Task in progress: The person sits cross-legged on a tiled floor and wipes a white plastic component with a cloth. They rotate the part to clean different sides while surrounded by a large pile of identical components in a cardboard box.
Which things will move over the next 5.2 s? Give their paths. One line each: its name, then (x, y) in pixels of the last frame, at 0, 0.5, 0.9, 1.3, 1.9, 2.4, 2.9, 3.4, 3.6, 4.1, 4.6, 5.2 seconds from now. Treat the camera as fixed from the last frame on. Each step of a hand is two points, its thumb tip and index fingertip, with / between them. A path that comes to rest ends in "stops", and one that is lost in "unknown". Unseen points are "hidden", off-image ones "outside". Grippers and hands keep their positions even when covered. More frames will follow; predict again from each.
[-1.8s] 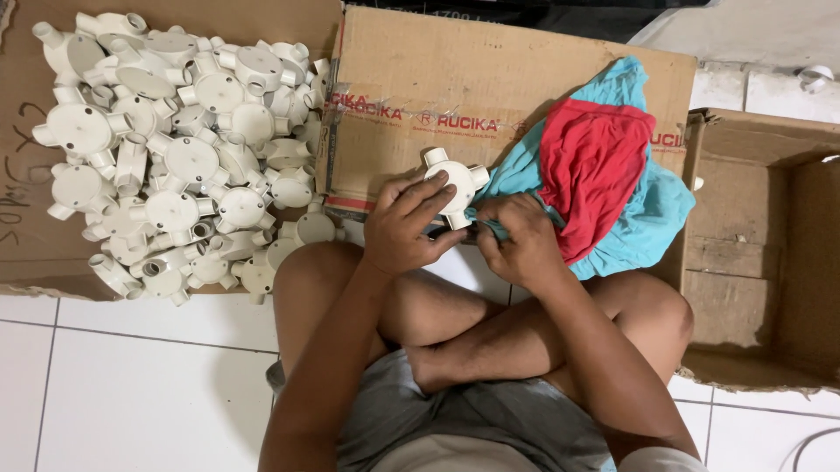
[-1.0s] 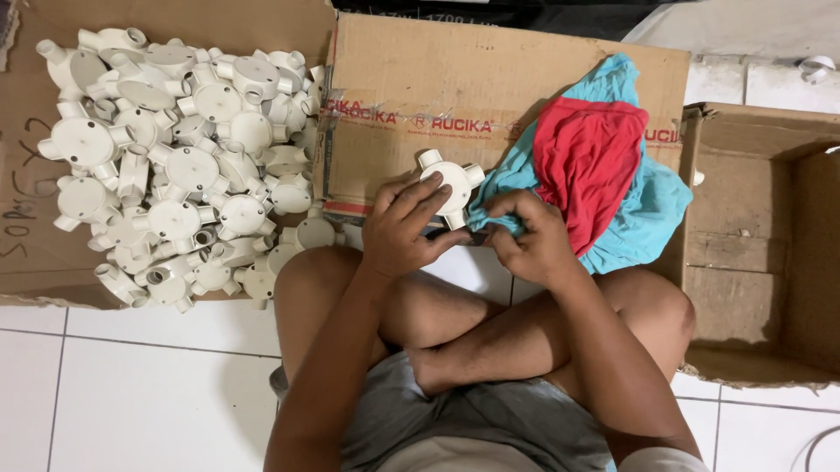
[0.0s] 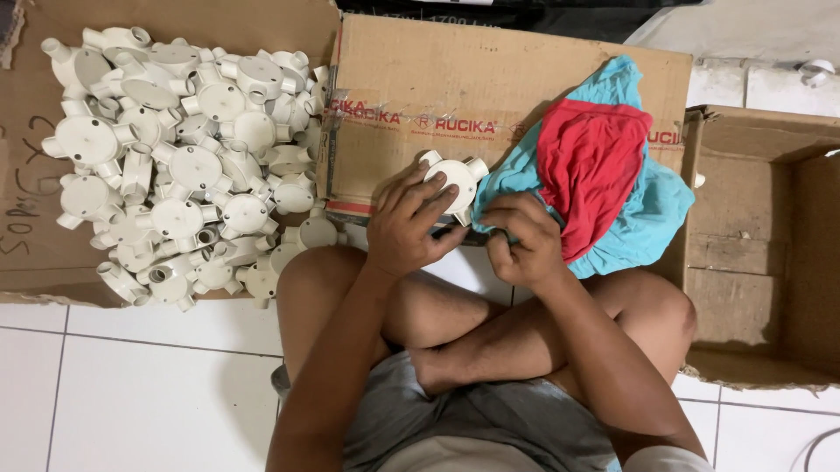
right hand: (499, 223)/(480, 222) (478, 217)/(464, 216) (497, 221)/(495, 200) (499, 211)/(491, 205) (497, 208)/(494, 206) (487, 206)/(488, 206) (490, 219)/(477, 210) (478, 236)/(478, 204) (505, 225)/(497, 210) (497, 225)/(487, 217) (495, 216)/(489, 206) (472, 219)/(467, 210)

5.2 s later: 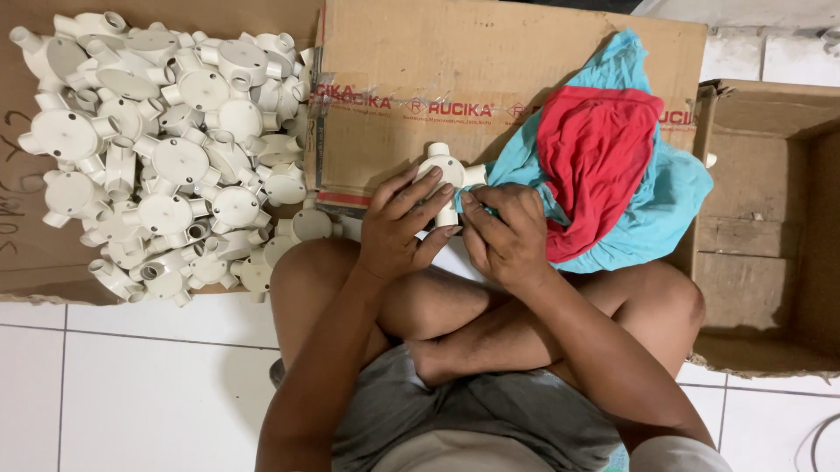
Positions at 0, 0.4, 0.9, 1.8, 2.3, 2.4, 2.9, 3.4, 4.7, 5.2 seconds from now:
left hand: (452, 226)/(451, 186) (454, 226)/(450, 187) (459, 228)/(453, 186) (459, 222)/(453, 186) (459, 222)/(453, 185) (458, 221)/(452, 184) (461, 215)/(451, 182) (463, 214)/(451, 185) (447, 209)/(453, 197) (453, 207)/(454, 191)
right hand: (467, 212)/(462, 202) (468, 208)/(465, 198) (488, 203)/(482, 197) (485, 214)/(472, 210) (479, 216)/(470, 210) (484, 219)/(474, 217) (467, 218)/(461, 211) (480, 214)/(463, 204) (486, 201)/(471, 192) (478, 214)/(466, 212)

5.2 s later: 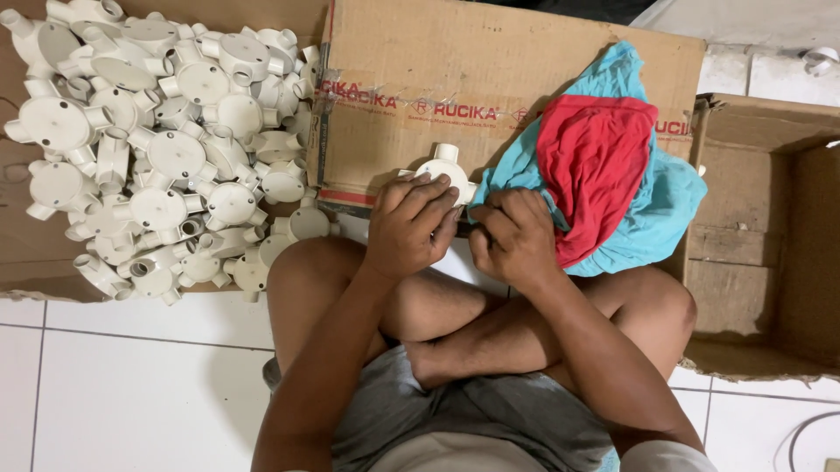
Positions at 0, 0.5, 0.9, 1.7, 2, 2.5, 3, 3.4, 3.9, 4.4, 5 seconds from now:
left hand: (458, 208)/(459, 193) (457, 208)/(461, 188) (457, 209)/(459, 189) (453, 207)/(457, 188) (453, 207)/(456, 188) (453, 208)/(455, 199) (452, 210)/(456, 200) (451, 208)/(456, 198) (449, 207)/(454, 199) (453, 210)/(456, 200) (442, 222)/(451, 189)
right hand: (483, 216)/(470, 214) (479, 211)/(476, 217) (478, 217)/(468, 213) (493, 209)/(481, 205) (489, 205)/(480, 205) (486, 192)/(480, 184) (477, 190)/(475, 185) (465, 216)/(462, 214) (480, 186)/(477, 189) (468, 212)/(468, 221) (485, 210)/(487, 203)

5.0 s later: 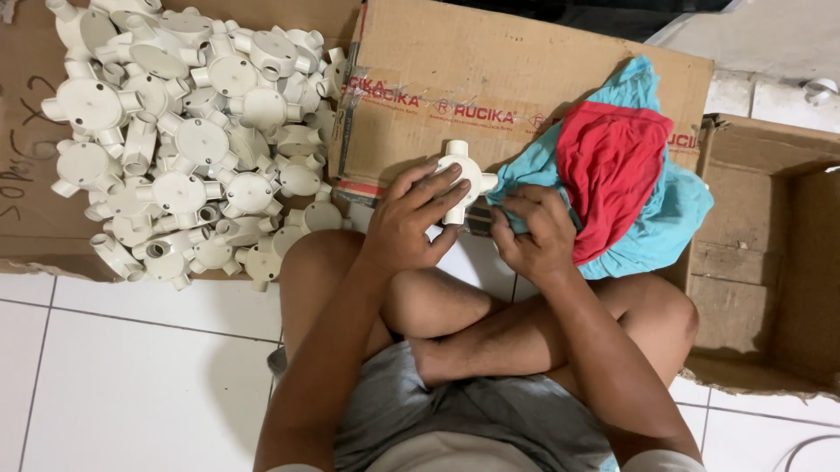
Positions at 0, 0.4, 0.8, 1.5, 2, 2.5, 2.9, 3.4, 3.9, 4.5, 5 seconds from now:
left hand: (457, 218)/(468, 185) (471, 221)/(470, 182) (477, 219)/(471, 178) (473, 220)/(475, 184) (468, 214)/(476, 183) (475, 215)/(475, 182) (482, 220)/(475, 181) (482, 221)/(474, 183) (482, 222)/(474, 184) (480, 220)/(472, 181) (468, 214)/(475, 181)
right hand: (498, 209)/(501, 202) (498, 202)/(497, 197) (493, 220)/(488, 218) (485, 219)/(477, 211) (482, 218)/(479, 207) (492, 206)/(487, 199) (499, 211)/(491, 213) (499, 210)/(486, 213) (494, 215)/(488, 211) (491, 222)/(483, 221) (481, 223)/(470, 222)

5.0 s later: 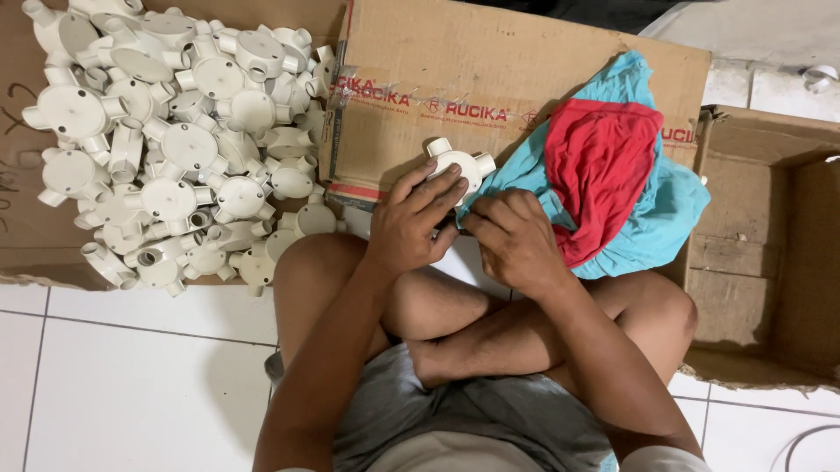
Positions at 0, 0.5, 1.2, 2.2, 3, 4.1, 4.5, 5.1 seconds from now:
right hand: (475, 224)/(464, 224) (488, 212)/(477, 213) (497, 205)/(490, 204) (478, 218)/(473, 222) (469, 212)/(467, 214) (479, 211)/(470, 205) (494, 205)/(485, 199) (486, 204)/(477, 205)

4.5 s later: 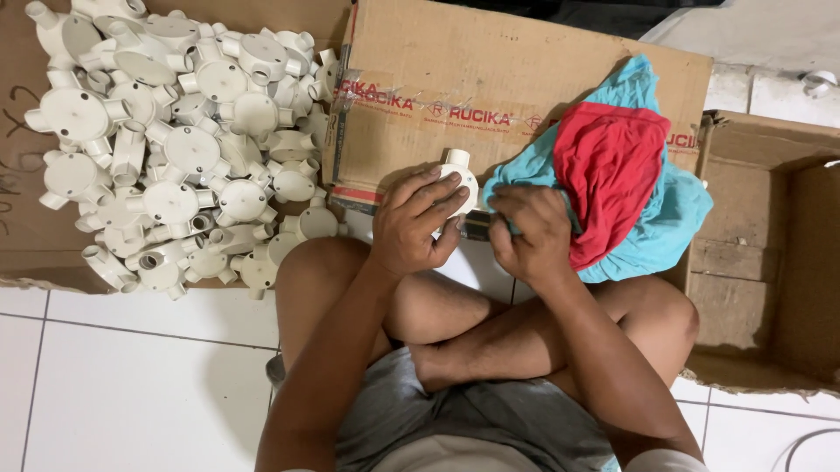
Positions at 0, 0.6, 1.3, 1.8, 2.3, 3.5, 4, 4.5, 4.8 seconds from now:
white plastic four-way junction box: (449, 190) (449, 190) (457, 186) (480, 201) (471, 189) (468, 192) (466, 195) (473, 204) (469, 197)
turquoise and red cloth: (606, 176) (608, 178) (608, 176) (610, 178) (610, 174) (605, 173) (598, 182) (597, 186) (590, 186)
left hand: (461, 214)/(473, 192) (460, 214)/(471, 190) (479, 227)/(469, 184) (464, 223)/(460, 187) (459, 202)/(453, 169) (471, 236)/(468, 187) (484, 241)/(465, 178) (485, 231)/(463, 176) (483, 233)/(471, 175)
right hand: (497, 210)/(488, 204) (489, 209)/(480, 210) (483, 214)/(477, 214) (519, 199)/(522, 196) (499, 213)/(486, 194) (496, 201)/(485, 183) (493, 211)/(481, 198) (483, 232)/(477, 215) (497, 213)/(482, 196)

